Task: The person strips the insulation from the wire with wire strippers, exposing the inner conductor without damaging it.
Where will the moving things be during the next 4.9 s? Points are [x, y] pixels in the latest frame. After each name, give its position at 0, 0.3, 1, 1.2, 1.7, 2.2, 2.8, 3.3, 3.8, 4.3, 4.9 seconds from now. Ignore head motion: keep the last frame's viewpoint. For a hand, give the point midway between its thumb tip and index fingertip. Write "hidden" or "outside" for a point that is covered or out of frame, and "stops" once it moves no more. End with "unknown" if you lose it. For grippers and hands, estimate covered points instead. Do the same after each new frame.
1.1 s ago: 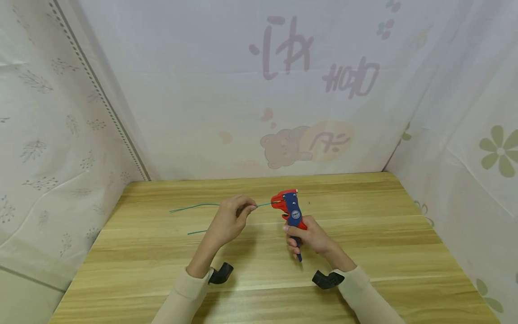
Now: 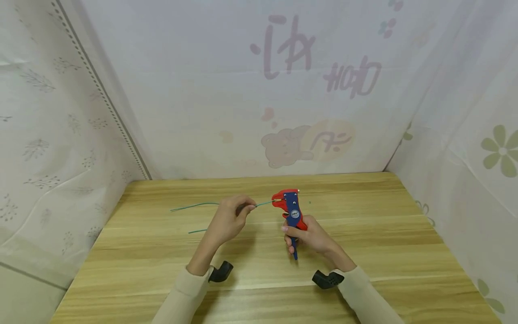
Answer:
red and blue wire stripper: [293, 214] [295, 214] [297, 214] [300, 212] [302, 210] [306, 208] [310, 205] [313, 204] [316, 204] [318, 202] [321, 202]
short green wire: [255, 206] [254, 206] [252, 206] [250, 206] [244, 208] [239, 210] [231, 213] [224, 215] [220, 216] [214, 218] [209, 221]
left hand: [249, 209] [249, 208] [246, 210] [244, 210] [238, 211] [233, 213] [223, 216] [216, 218] [211, 220] [205, 221] [199, 225]
right hand: [278, 233] [280, 232] [282, 231] [283, 229] [286, 226] [289, 223] [293, 220] [296, 217] [298, 215] [300, 214] [302, 212]

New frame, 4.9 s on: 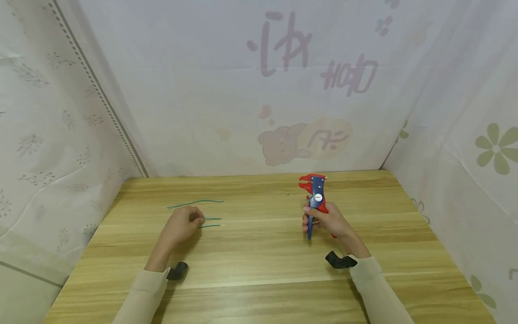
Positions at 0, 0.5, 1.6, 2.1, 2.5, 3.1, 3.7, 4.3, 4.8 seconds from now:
short green wire: [196, 202] [196, 202] [196, 202] [196, 202] [200, 200] [204, 202] [206, 201] [211, 202] [217, 202]
left hand: [196, 222] [195, 224] [197, 203] [198, 201] [198, 201] [196, 202] [197, 202] [202, 205] [209, 203]

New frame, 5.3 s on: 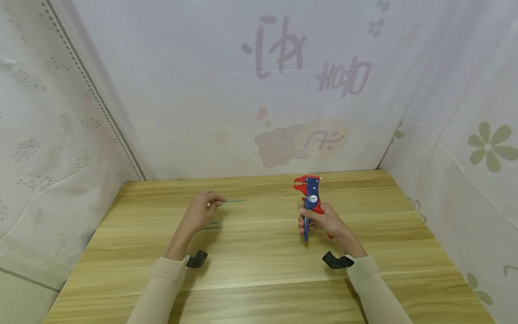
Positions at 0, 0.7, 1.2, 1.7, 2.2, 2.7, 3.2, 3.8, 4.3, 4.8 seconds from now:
red and blue wire stripper: [312, 200] [309, 200] [304, 203] [301, 205] [299, 206] [296, 207] [293, 210] [290, 212] stops
short green wire: [225, 202] [233, 200] [239, 198] [243, 197] [245, 197] [248, 198] stops
left hand: [217, 203] [227, 202] [231, 201] [236, 200] [239, 200] [242, 202] stops
right hand: [295, 210] [292, 213] [288, 216] [285, 220] [283, 221] [280, 223] [278, 227] stops

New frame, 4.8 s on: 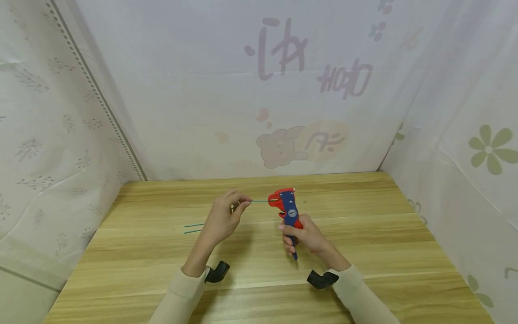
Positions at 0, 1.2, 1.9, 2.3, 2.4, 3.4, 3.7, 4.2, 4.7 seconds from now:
red and blue wire stripper: [291, 213] [293, 213] [294, 212] [298, 212] [299, 212] [310, 213] [314, 212] [327, 211] [335, 216]
short green wire: [252, 202] [249, 201] [246, 201] [241, 202] [239, 203] [227, 205] [221, 205] [211, 206] [207, 209]
left hand: [245, 204] [242, 204] [240, 205] [235, 206] [233, 205] [219, 208] [214, 209] [204, 210] [199, 212]
right hand: [277, 232] [277, 230] [278, 229] [281, 229] [283, 229] [294, 228] [298, 228] [309, 222] [322, 232]

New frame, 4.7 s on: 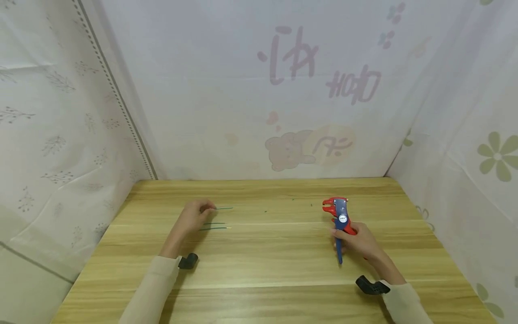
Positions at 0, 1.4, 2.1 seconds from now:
red and blue wire stripper: [342, 220] [351, 225] [352, 227]
right hand: [329, 235] [346, 233] [349, 234]

